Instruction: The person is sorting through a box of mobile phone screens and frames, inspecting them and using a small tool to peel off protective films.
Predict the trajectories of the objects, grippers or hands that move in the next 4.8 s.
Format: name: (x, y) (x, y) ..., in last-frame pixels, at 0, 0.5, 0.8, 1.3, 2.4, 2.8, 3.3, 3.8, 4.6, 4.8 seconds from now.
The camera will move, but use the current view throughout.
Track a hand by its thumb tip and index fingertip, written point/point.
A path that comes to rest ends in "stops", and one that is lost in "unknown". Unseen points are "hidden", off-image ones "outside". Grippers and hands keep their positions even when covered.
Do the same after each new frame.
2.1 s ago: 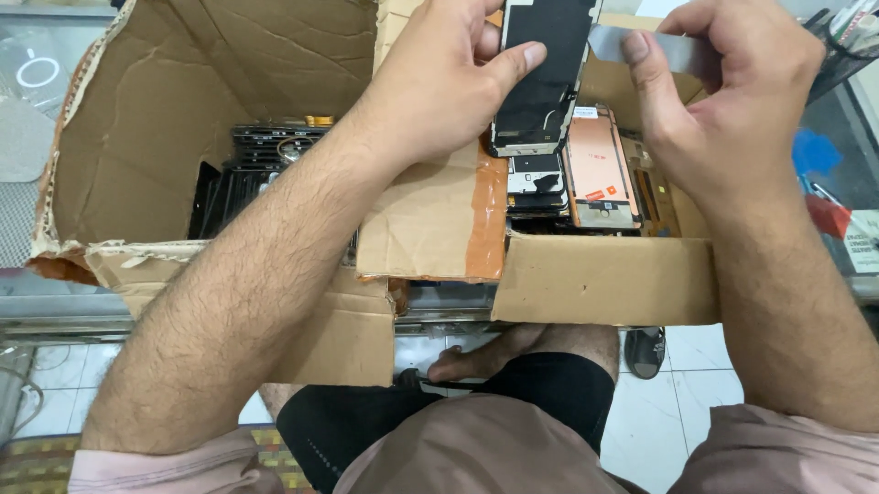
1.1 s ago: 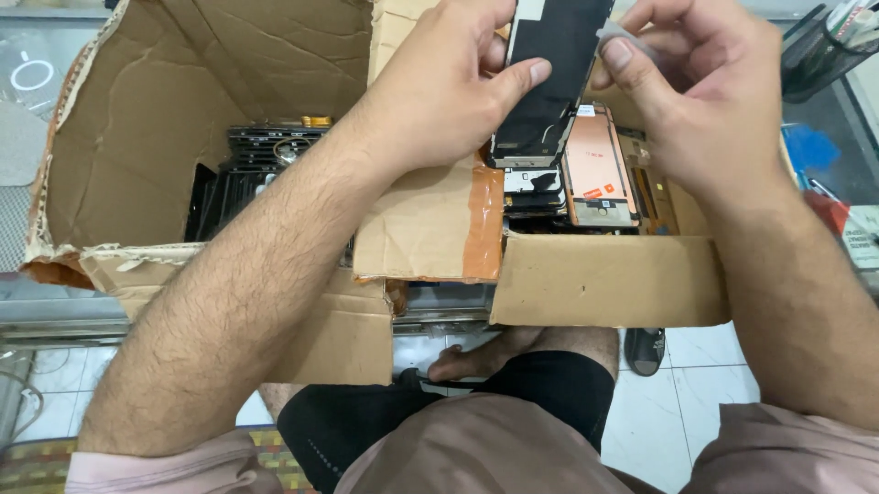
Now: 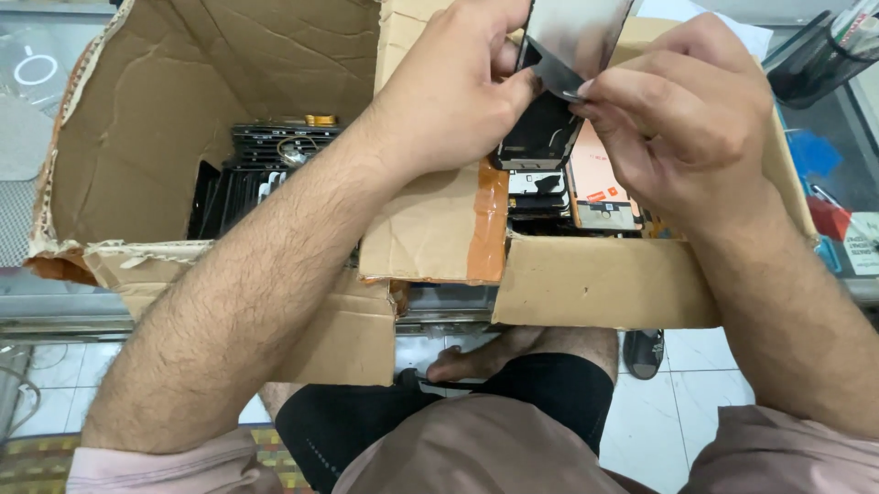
phone screen with black backing film: (560, 71) (552, 80) (535, 73) (532, 65) (547, 68) (545, 72) (544, 75) (555, 63) (563, 60) (571, 60)
left hand: (540, 77)/(529, 76) (548, 22)/(520, 75) outside/(483, 48) outside/(514, 41) (528, 30)/(521, 47) (540, 51)/(550, 38) (539, 50)/(533, 59) outside/(501, 38) outside/(498, 44) (552, 10)/(557, 29)
right hand: (580, 88)/(592, 96) (577, 105)/(581, 101) (584, 142)/(555, 164) (609, 216)/(597, 215) (645, 159)/(682, 119) (535, 145)/(545, 99) (553, 152)/(546, 158) (583, 178)/(563, 153) (583, 202)/(561, 180) (587, 190)/(563, 167)

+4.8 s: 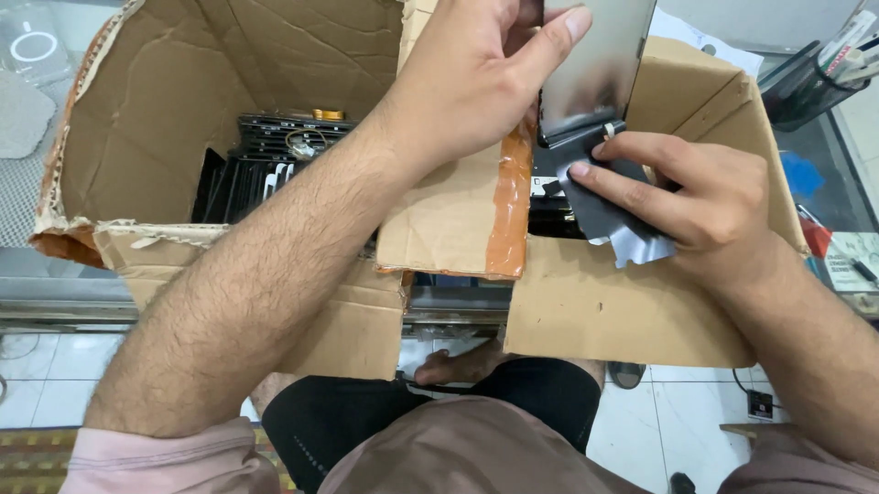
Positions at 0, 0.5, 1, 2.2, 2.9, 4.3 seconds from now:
phone screen with black backing film: (593, 66) (599, 73) (594, 65) (589, 73) (604, 81) (600, 115)
thin flat metal pry tool: hidden hidden hidden (608, 190) hidden (720, 102)
left hand: (581, 16)/(583, 35) (561, 80)/(600, 47) (571, 83)/(587, 39) (547, 91)/(593, 51) (588, 108)/(601, 62) (564, 122)/(601, 105)
right hand: (599, 192)/(577, 169) (616, 92)/(663, 121) (662, 93)/(719, 66) (589, 162)/(580, 147) (645, 98)/(652, 91) (638, 109)/(646, 115)

